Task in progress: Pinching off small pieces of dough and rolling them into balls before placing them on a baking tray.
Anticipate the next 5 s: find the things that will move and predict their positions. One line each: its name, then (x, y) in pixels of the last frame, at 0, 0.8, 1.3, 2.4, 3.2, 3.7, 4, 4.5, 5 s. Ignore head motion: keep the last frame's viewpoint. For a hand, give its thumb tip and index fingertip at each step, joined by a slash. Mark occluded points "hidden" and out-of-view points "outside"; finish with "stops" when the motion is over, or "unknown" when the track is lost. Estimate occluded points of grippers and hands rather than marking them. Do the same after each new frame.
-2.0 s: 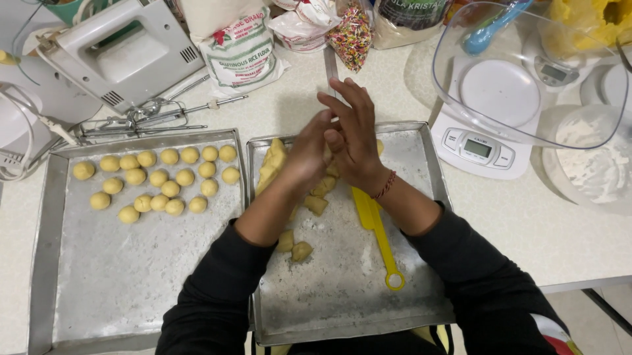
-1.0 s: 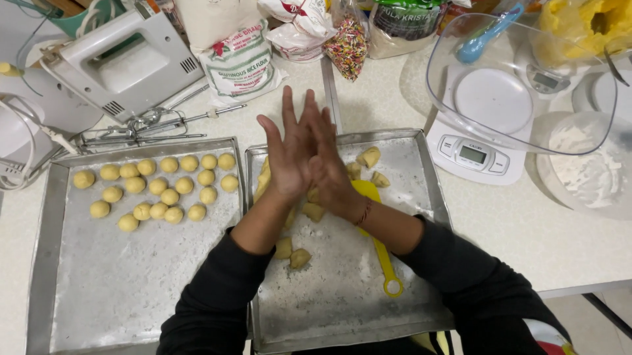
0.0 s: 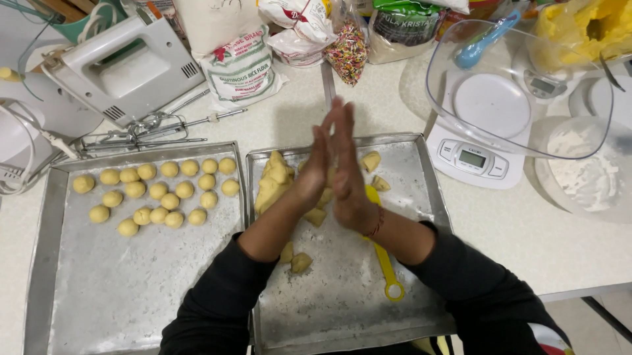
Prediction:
left hand: (310, 126)/(330, 105) (284, 119)/(320, 102) (313, 136)/(338, 110) (288, 125)/(345, 118) (306, 118)/(361, 131) (279, 118)/(336, 116) (311, 176)/(323, 119) (278, 108)/(356, 118) (264, 114)/(334, 104)
right hand: (343, 170)/(336, 104) (315, 188)/(310, 123) (333, 176)/(329, 111) (326, 166)/(326, 103) (335, 157)/(310, 101) (316, 168)/(301, 113) (298, 200)/(283, 138) (319, 154)/(307, 106) (290, 189)/(279, 137)

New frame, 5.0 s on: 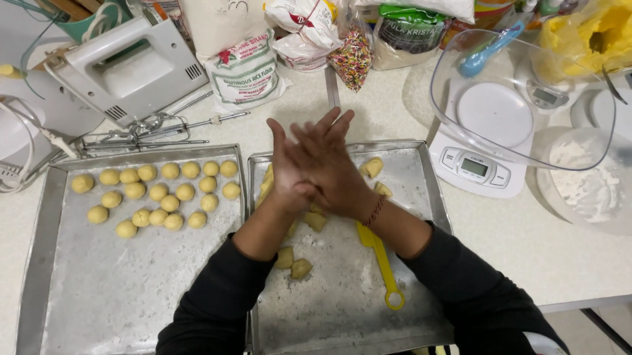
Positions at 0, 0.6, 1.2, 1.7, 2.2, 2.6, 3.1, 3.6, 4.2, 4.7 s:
small yellow dough ball: hidden hidden hidden hidden (347, 150) (275, 135) (103, 215) (108, 218) (115, 223) (115, 223)
left hand: (269, 118)/(339, 109) (277, 118)/(345, 112) (270, 117)/(341, 106) (295, 138)/(353, 139) (349, 147)/(358, 138) (266, 120)/(283, 118) (119, 214)/(79, 199) (138, 205)/(118, 186) (322, 144)/(337, 143) (308, 136)/(341, 149)
right hand: (293, 194)/(284, 141) (295, 196)/(284, 141) (286, 220)/(268, 162) (295, 232)/(276, 167) (361, 110)/(364, 69) (340, 140)/(334, 132) (328, 181)/(338, 177) (336, 178)/(328, 161) (326, 163)/(314, 140) (325, 164)/(319, 142)

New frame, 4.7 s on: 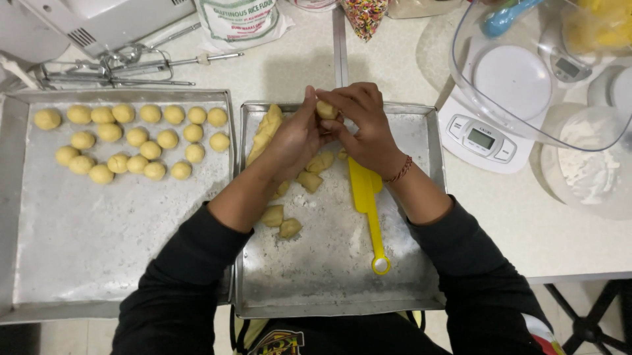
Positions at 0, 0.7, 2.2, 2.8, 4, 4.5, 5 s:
yellow dough piece: (327, 109) (324, 116) (475, 50) (333, 113) (365, 114) (361, 89) (319, 115)
left hand: (309, 84)/(345, 103) (316, 88)/(343, 105) (331, 103)/(342, 112) (342, 103)/(339, 141) (341, 108)/(340, 132) (337, 128)/(343, 113) (308, 93)/(338, 102)
right hand: (325, 119)/(321, 93) (316, 126)/(317, 95) (455, 63)/(464, 52) (327, 121)/(323, 100) (355, 110)/(357, 106) (356, 92)/(352, 77) (314, 122)/(314, 98)

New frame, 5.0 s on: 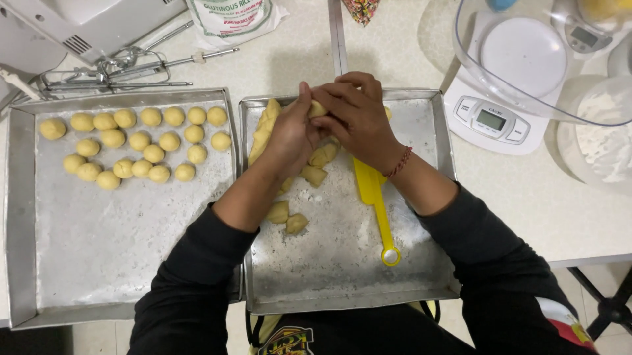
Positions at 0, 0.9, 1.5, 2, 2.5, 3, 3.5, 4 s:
yellow dough piece: (317, 109) (327, 110) (306, 118) (314, 110) (313, 107) (309, 108) (312, 105) (319, 109)
left hand: (305, 87)/(336, 95) (282, 79)/(317, 112) (279, 78)/(324, 92) (280, 78)/(327, 92) (303, 81)/(328, 93) (296, 78)/(332, 91) (295, 74)/(341, 90) (310, 85)/(342, 94)
right hand: (312, 117)/(310, 93) (302, 125)/(299, 107) (305, 122)/(299, 96) (306, 123)/(305, 90) (307, 123)/(305, 79) (310, 112)/(305, 89) (309, 119)/(305, 87) (312, 114)/(313, 89)

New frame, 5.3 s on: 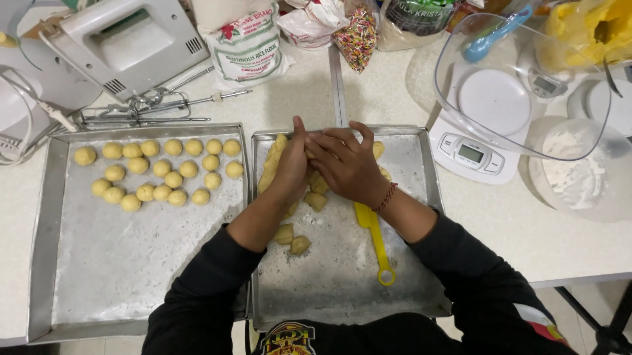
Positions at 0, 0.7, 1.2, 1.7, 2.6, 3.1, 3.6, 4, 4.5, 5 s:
yellow dough piece: (310, 154) hidden hidden (318, 149) (325, 144) hidden hidden hidden hidden hidden
left hand: (297, 113)/(333, 137) (292, 117)/(326, 145) (295, 115)/(333, 134) (298, 116)/(335, 127) (315, 122)/(336, 144) (280, 107)/(333, 133) (288, 111)/(339, 149) (286, 110)/(346, 133) (287, 123)/(309, 138) (272, 104)/(338, 115)
right hand: (310, 160)/(304, 143) (309, 161)/(309, 152) (307, 166)/(307, 156) (316, 154)/(320, 148) (316, 155)/(322, 132) (299, 151)/(294, 127) (325, 137)/(330, 144) (301, 177)/(302, 138) (300, 207)/(284, 164) (306, 166)/(299, 131)

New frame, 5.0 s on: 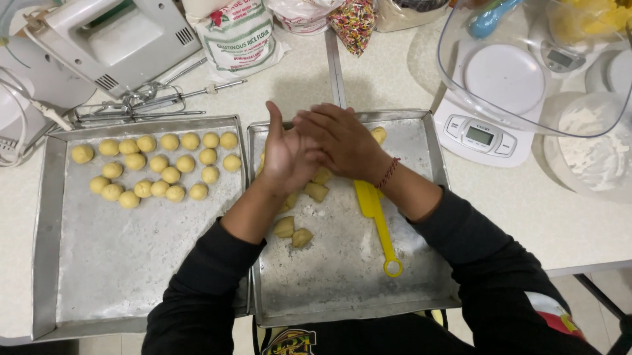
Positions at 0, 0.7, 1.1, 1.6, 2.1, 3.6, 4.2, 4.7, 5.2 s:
yellow dough piece: hidden (335, 127) (320, 133) (302, 140) (310, 139) hidden hidden hidden hidden
left hand: (267, 98)/(336, 106) (290, 104)/(334, 134) (290, 102)/(338, 120) (267, 104)/(323, 115) (290, 103)/(323, 121) (292, 93)/(337, 75) (320, 111)/(343, 81) (315, 137)/(320, 97) (325, 98)/(348, 103)
right hand: (305, 161)/(297, 125) (328, 127)/(324, 123) (324, 131)/(322, 125) (306, 176)/(295, 122) (307, 160)/(302, 117) (333, 127)/(334, 67) (339, 143)/(324, 69) (315, 162)/(299, 95) (325, 149)/(313, 88)

